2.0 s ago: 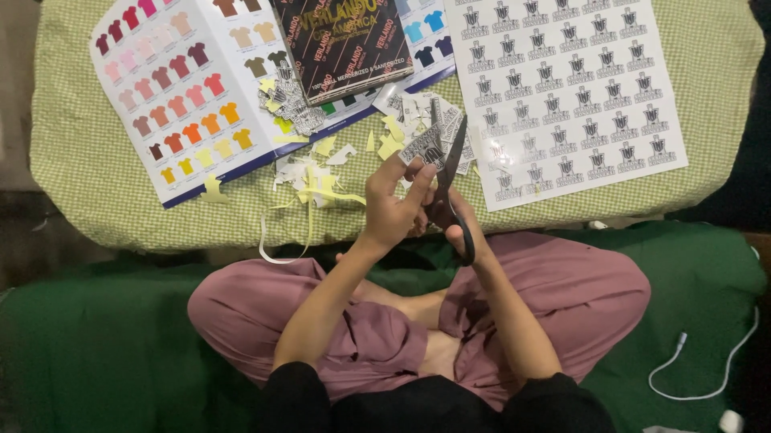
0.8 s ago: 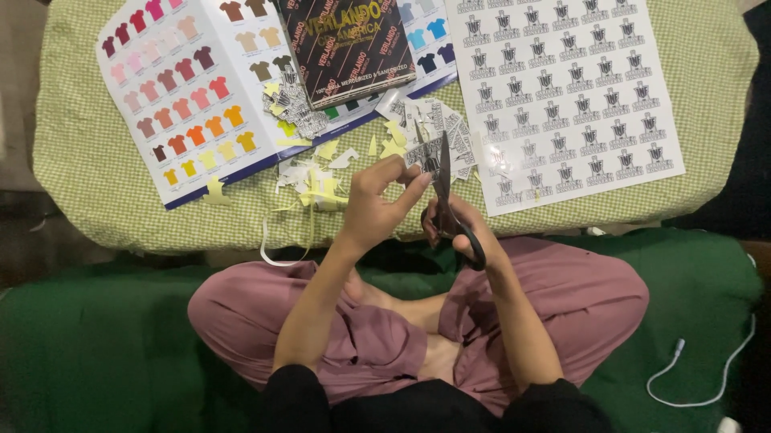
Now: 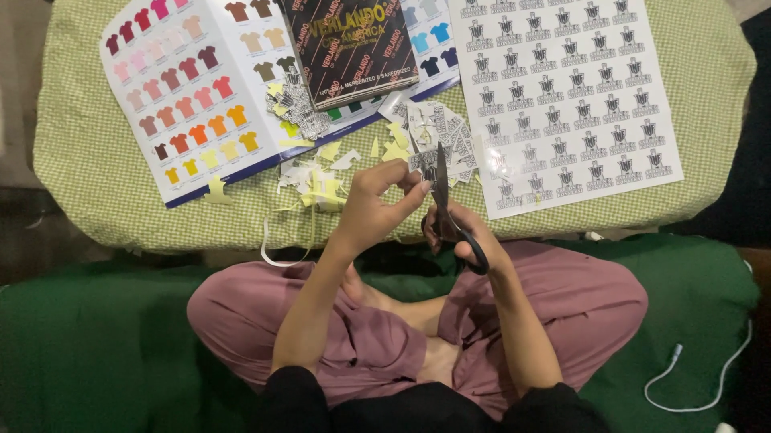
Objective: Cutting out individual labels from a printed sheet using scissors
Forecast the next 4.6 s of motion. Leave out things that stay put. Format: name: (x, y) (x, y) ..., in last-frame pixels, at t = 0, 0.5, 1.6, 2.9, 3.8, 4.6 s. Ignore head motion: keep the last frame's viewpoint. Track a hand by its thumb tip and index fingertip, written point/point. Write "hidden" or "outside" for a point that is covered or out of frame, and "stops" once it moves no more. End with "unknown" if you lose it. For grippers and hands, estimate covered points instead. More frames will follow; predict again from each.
black-handled scissors: (441, 206) (442, 208) (445, 198) (482, 150) (482, 153) (438, 187)
small printed logo label: (425, 166) (427, 168) (424, 154) (426, 148) (434, 165) (416, 176)
left hand: (429, 182)/(416, 191) (430, 184)/(417, 193) (429, 173)/(417, 180) (423, 153)/(418, 153) (437, 176)/(431, 176) (421, 170)/(418, 177)
right hand: (465, 253)/(426, 224) (470, 257)/(426, 223) (467, 252)/(419, 207) (447, 183)/(462, 158) (457, 178)/(464, 160) (439, 226)/(424, 203)

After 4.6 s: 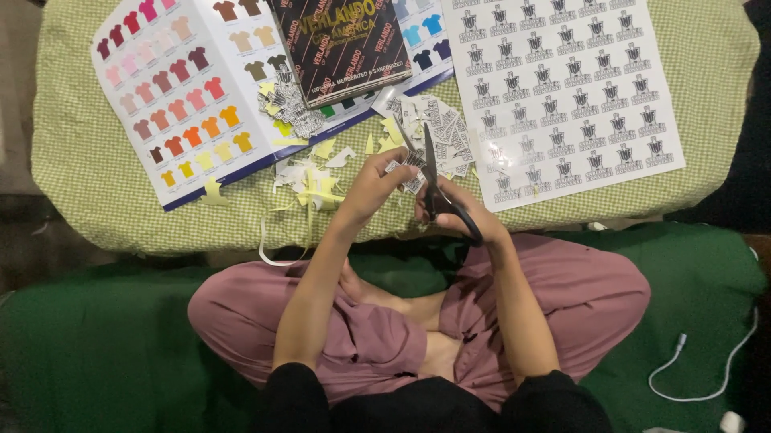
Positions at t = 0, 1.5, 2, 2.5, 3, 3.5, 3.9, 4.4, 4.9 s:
black-handled scissors: (432, 184) (433, 180) (436, 177) (435, 178) (435, 180) (434, 180) (433, 180) (495, 162) (506, 157)
small printed logo label: (410, 173) (436, 182) (438, 184) (438, 187) (438, 189) (433, 189) (426, 181) (437, 185) (440, 181)
left hand: (415, 167)/(412, 174) (426, 161)/(414, 194) (428, 165)/(422, 188) (427, 167)/(423, 189) (428, 168)/(420, 194) (423, 168)/(416, 197) (420, 163)/(412, 189) (433, 186)/(425, 189) (455, 185)/(450, 188)
right hand: (434, 223)/(419, 200) (434, 216)/(425, 185) (433, 217)/(425, 191) (430, 220)/(422, 202) (424, 225)/(414, 210) (419, 226)/(408, 211) (425, 223)/(413, 204) (447, 186)/(471, 166) (464, 178)/(488, 162)

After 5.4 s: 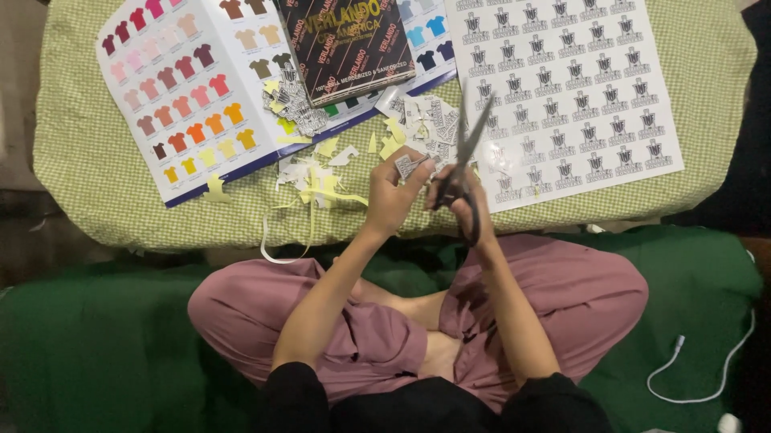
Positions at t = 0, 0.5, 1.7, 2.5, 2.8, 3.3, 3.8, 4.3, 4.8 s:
black-handled scissors: (460, 168) (438, 182) (438, 186) (440, 188) (442, 188) (445, 187) (443, 188) (439, 186) (435, 192)
small printed logo label: (411, 166) (407, 169) (410, 184) (413, 186) (413, 187) (419, 189) (414, 186) (411, 177) (409, 178)
left hand: (431, 163)/(429, 174) (427, 160)/(429, 171) (433, 170)/(435, 184) (435, 174)/(437, 185) (438, 176)/(439, 185) (439, 178)/(442, 185) (437, 175)/(436, 184) (434, 172)/(429, 176) (429, 174)/(424, 179)
right hand: (454, 207)/(437, 174) (436, 227)/(430, 170) (434, 231)/(435, 169) (435, 241)/(437, 174) (438, 240)/(438, 175) stops

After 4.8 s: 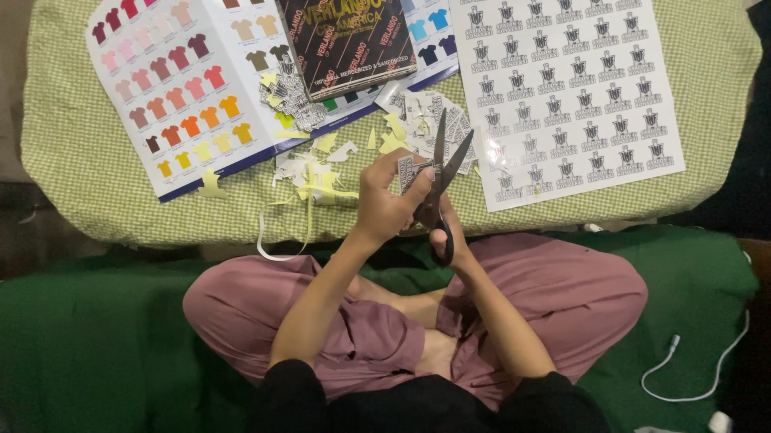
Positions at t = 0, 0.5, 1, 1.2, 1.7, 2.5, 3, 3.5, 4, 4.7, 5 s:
left hand: (433, 170)/(428, 174) (431, 172)/(423, 172) (428, 166)/(419, 180) (429, 165)/(419, 179) (440, 172)/(429, 171) (435, 170)/(425, 169) (430, 170)/(419, 168) (433, 170)/(422, 169) (437, 170)/(424, 176) (434, 170)/(419, 178) (426, 168)/(412, 173)
right hand: (444, 239)/(433, 174) (442, 242)/(430, 179) (433, 244)/(419, 178) (432, 243)/(415, 179) (447, 245)/(423, 177) (447, 242)/(429, 172) (444, 240)/(431, 168) (443, 236)/(430, 172) (447, 239)/(429, 171) (447, 238)/(426, 174) (450, 240)/(418, 190)

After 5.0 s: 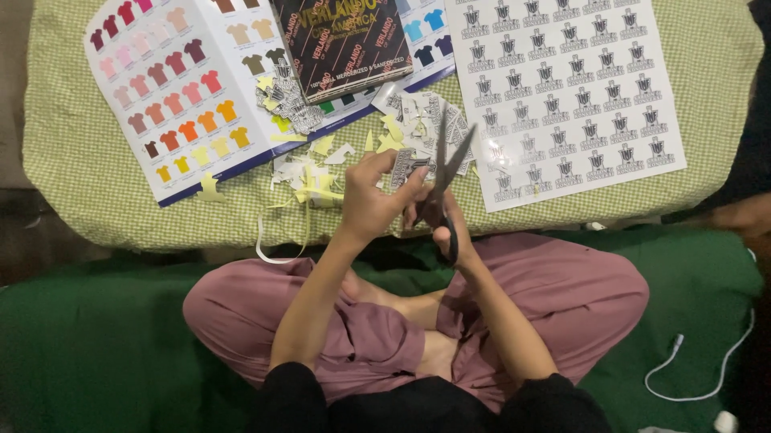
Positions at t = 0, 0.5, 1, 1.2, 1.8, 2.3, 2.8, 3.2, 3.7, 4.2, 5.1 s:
black-handled scissors: (440, 188) (488, 174) (490, 170) (497, 168) (477, 161) (498, 166) (494, 162) (439, 179) stops
small printed logo label: (408, 168) (428, 190) (439, 184) (446, 182) (426, 167) (445, 183) (433, 169) (411, 162) (411, 162) (418, 171) (422, 173)
left hand: (421, 171)/(407, 176) (436, 199)/(431, 199) (436, 187)/(426, 195) (443, 213)/(431, 196) (430, 168)/(421, 175) (443, 181)/(430, 187) (447, 172)/(441, 171) (419, 155)/(414, 166) (420, 157)/(413, 167) (427, 164)/(423, 179) (432, 166)/(428, 176)
right hand: (446, 243)/(414, 192) (445, 193)/(465, 179) (449, 192)/(468, 178) (456, 186)/(474, 175) (454, 194)/(452, 169) (456, 184)/(478, 170) (481, 197)/(466, 169) (436, 229)/(418, 190) (438, 236)/(420, 194) (436, 230)/(422, 179) (442, 231)/(427, 170)

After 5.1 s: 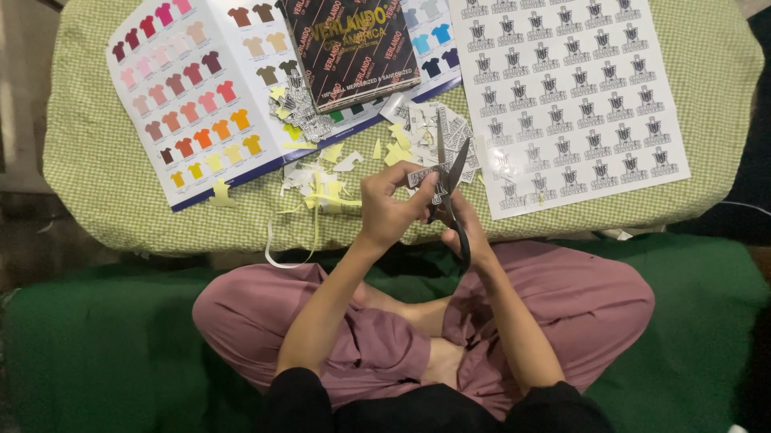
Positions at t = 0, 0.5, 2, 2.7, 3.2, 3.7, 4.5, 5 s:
small printed logo label: (425, 180) (441, 186) (427, 189) (425, 185) (425, 186) (425, 186) (432, 189) (421, 179)
right hand: (445, 238)/(431, 179) (453, 240)/(425, 194) (450, 252)/(417, 214) (458, 249)/(428, 186) (458, 248)/(433, 184) (454, 243)/(432, 182) (456, 241)/(425, 189) (448, 251)/(418, 212)

